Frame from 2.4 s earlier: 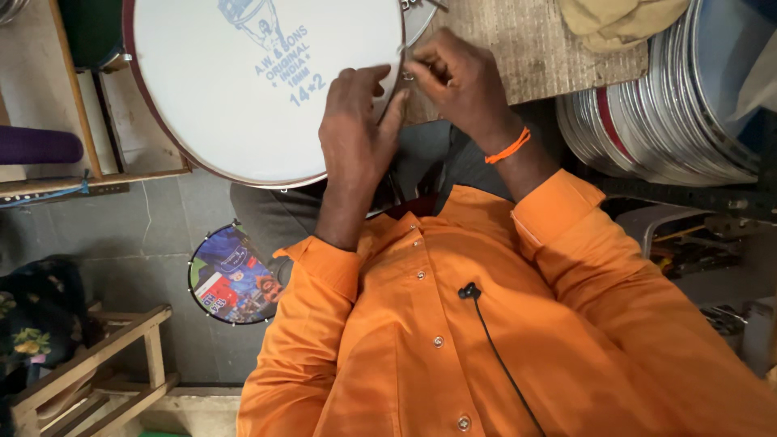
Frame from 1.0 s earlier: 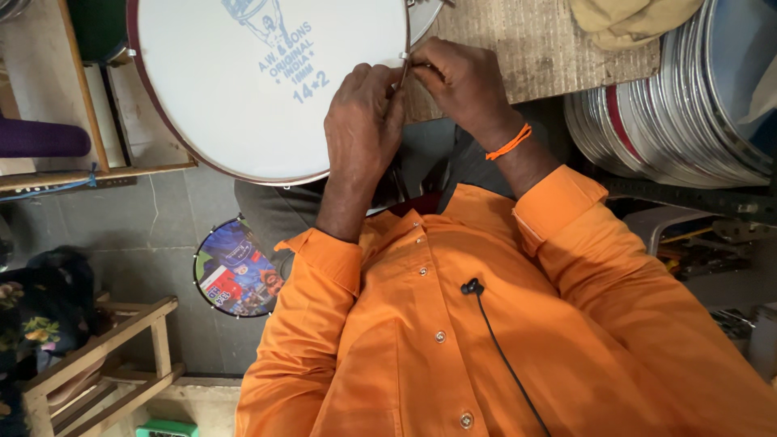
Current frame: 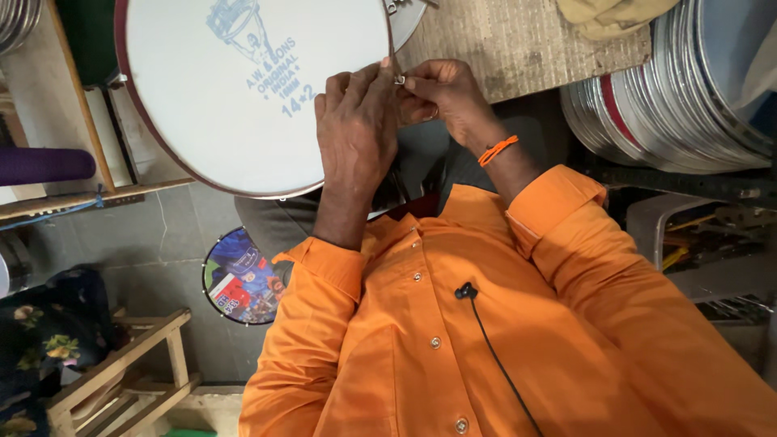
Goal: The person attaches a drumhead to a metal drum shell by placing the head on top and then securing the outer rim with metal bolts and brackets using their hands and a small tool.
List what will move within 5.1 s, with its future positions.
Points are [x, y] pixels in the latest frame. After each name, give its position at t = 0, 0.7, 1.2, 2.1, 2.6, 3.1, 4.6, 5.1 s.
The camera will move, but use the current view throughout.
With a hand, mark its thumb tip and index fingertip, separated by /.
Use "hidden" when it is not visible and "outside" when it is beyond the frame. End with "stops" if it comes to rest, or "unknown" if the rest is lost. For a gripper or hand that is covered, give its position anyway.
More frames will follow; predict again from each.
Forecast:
metal snare drum with white head and red rim: [257, 70] [254, 59] [238, 52] [238, 48] [239, 48] [252, 52] [251, 5] [263, 5]
metal hook tension rod: [397, 73] [395, 79] [351, 58] [328, 48] [329, 45] [335, 45] [358, 40] [365, 40]
left hand: [388, 95]/[387, 60] [379, 120]/[381, 66] [363, 139]/[324, 45] [338, 114]/[287, 31] [337, 119]/[288, 30] [328, 112]/[294, 28] [343, 95]/[316, 17] [343, 98]/[323, 16]
right hand: [410, 79]/[404, 82] [398, 93]/[394, 78] [363, 75]/[381, 70] [352, 64]/[360, 46] [358, 63]/[368, 55] [368, 60]/[370, 46] unknown

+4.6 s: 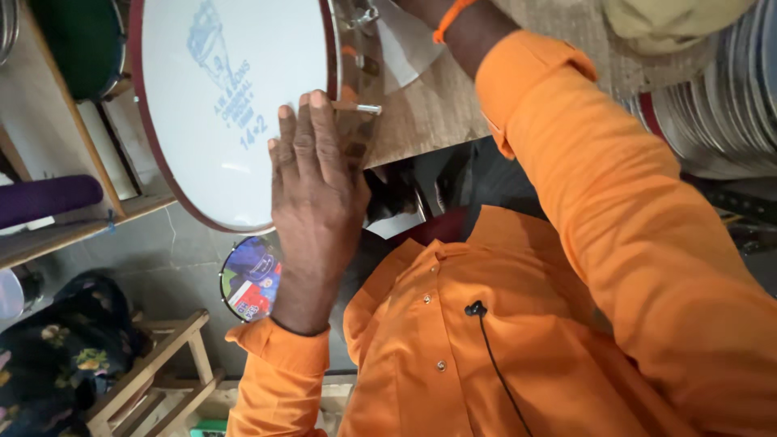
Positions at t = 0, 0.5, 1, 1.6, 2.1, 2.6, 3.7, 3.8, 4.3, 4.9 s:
metal snare drum with white head and red rim: [253, 91] [263, 90] [266, 84] [292, 91] [294, 85] [295, 86] [294, 91] stops
metal hook tension rod: [354, 107] [362, 106] [360, 97] [366, 86] [366, 82] [370, 83] [367, 87] [367, 87] [367, 92] [369, 97]
small metal nut: hidden hidden hidden [397, 82] [386, 86] [389, 88] [390, 91] [391, 91] [389, 97] [393, 102]
left hand: [346, 154]/[312, 96] [347, 158]/[319, 94] [348, 163]/[317, 85] [366, 147]/[326, 70] [372, 150]/[328, 67] [376, 153]/[332, 70] [378, 154]/[330, 77] [380, 158]/[329, 79] [377, 155]/[331, 81] [375, 161]/[335, 87]

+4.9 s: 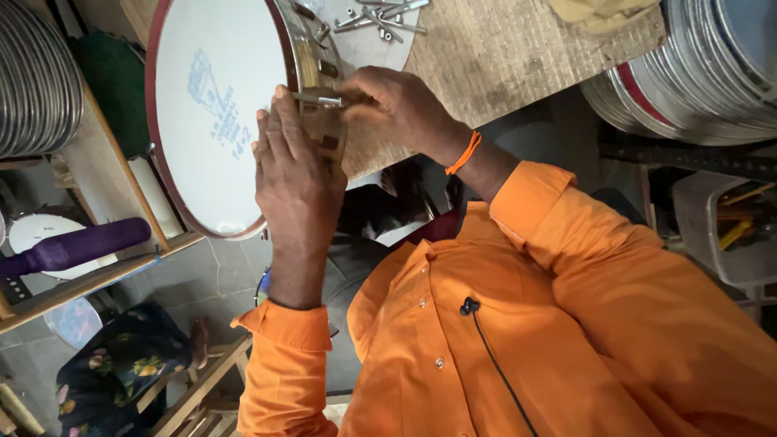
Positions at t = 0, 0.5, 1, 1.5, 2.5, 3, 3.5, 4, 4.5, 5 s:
metal snare drum with white head and red rim: [245, 104] [244, 104] [239, 112] [242, 121] [291, 108] [290, 112] [278, 100] [280, 114] [284, 109] [285, 109]
metal hook tension rod: [316, 100] [317, 103] [317, 111] [353, 161] [342, 204] [334, 219] [312, 209] [307, 226] [281, 222] [269, 216]
left hand: [333, 157]/[278, 93] [328, 157]/[280, 95] [321, 152]/[287, 98] [351, 185]/[348, 144] [226, 176]/[211, 175] [212, 178]/[210, 177] [201, 162]/[200, 164] [194, 188]/[193, 183] [240, 204]/[230, 189] [235, 199]/[240, 183]
right hand: [342, 118]/[345, 93] [346, 114]/[352, 98] [346, 121]/[358, 103] [369, 161]/[370, 148] [386, 12]/[381, 4] [385, 23]/outside [384, 26]/[371, 7] [439, 44]/[432, 28] [451, 41]/[445, 27] [471, 33]/[467, 37]

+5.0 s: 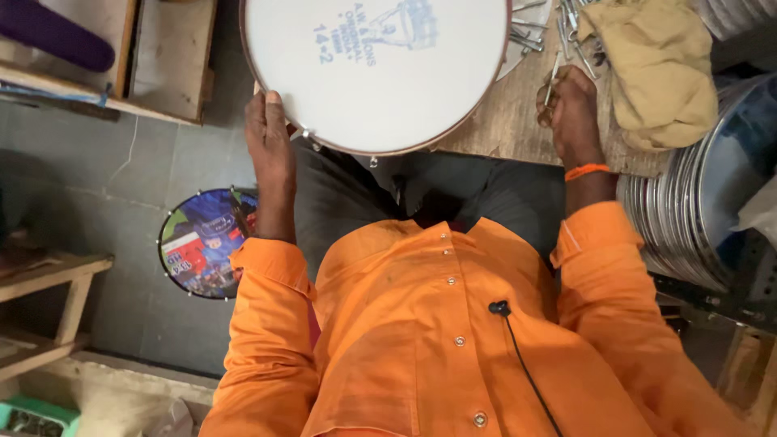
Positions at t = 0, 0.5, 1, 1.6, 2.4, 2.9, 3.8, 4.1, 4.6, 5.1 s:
metal snare drum with white head and red rim: [374, 42] [364, 48] [358, 46] [358, 46] [367, 44] [364, 44] [367, 44] [369, 43] [369, 39] [366, 50]
metal hook tension rod: [308, 137] [329, 147] [312, 128] stops
metal hook tension rod: [552, 79] [527, 115] [487, 94] [470, 106] [471, 99] [470, 100] [467, 104] [465, 105] stops
left hand: [271, 99]/[277, 86] [270, 115]/[274, 95] [269, 89]/[266, 75] [267, 89]/[260, 73] [453, 123]/[464, 98] [446, 123]/[470, 83] [453, 121]/[470, 86] [450, 121]/[467, 94] [440, 122]/[467, 88] [442, 132]/[453, 100]
right hand: [557, 81]/[551, 82] [531, 110]/[527, 109] [481, 106]/[488, 105] [468, 116]/[476, 111] [475, 112]/[480, 104] [473, 112]/[469, 104] [463, 119]/[460, 114] [468, 116]/[461, 110] [459, 118]/[468, 111] [459, 118]/[467, 115]

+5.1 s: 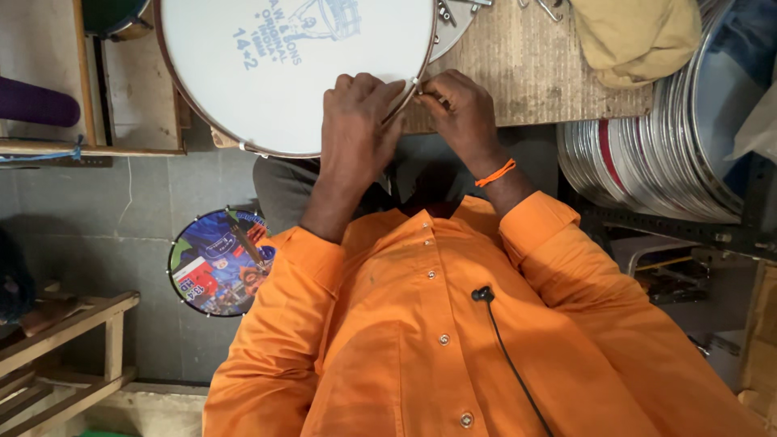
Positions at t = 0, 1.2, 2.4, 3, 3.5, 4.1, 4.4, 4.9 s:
metal snare drum with white head and red rim: [295, 46] [286, 21] [269, 30] [299, 47] [306, 51] [303, 25] [303, 11] [320, 31]
metal hook tension rod: [249, 149] [249, 149] [217, 144] [264, 160] [270, 180] [282, 175] [272, 153] [276, 185]
metal hook tension rod: [418, 87] [412, 82] outside outside outside outside outside outside
left hand: [397, 118]/[400, 82] [396, 100]/[404, 70] outside/[101, 13] outside/[128, 28] [120, 14]/[143, 52] [141, 22]/[141, 40] outside/[133, 10] [147, 23]/[158, 47]
right hand: [418, 97]/[425, 93] [414, 104]/[414, 97] [449, 22]/[438, 40] [448, 8]/[450, 20] [464, 0]/outside outside outside outside

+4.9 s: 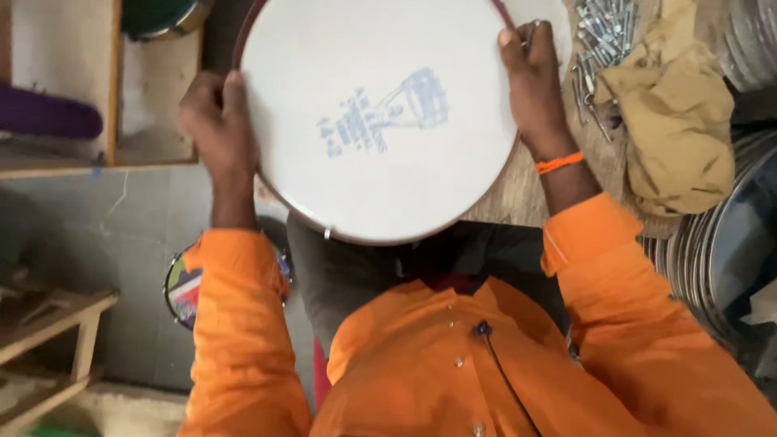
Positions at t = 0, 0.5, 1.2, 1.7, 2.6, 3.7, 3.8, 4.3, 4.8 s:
metal snare drum with white head and red rim: [376, 107] [370, 89] [364, 108] [366, 113] [361, 106] [365, 125] [359, 127] [359, 114] [403, 124]
metal hook tension rod: [328, 233] [325, 204] [323, 209] [354, 194] [368, 157] [368, 154] hidden hidden hidden
metal hook tension rod: [529, 34] [503, 115] [476, 202] [441, 206] [451, 137] [443, 140] [440, 140] [442, 153] [439, 100]
left hand: [236, 79]/[238, 98] [218, 87]/[233, 96] [330, 218]/[323, 213] [367, 207]/[355, 206] [384, 179]/[371, 185] [402, 174]/[382, 164] [421, 161]/[417, 127] [427, 148]/[441, 114] [401, 95]/[403, 72]
right hand: [502, 41]/[521, 30] [549, 41]/[534, 42] [471, 206]/[462, 207] [441, 215]/[437, 206] [450, 139]/[457, 131] [442, 145]/[453, 140] [440, 147]/[449, 140] [426, 180]/[434, 189] [445, 131]/[460, 121]

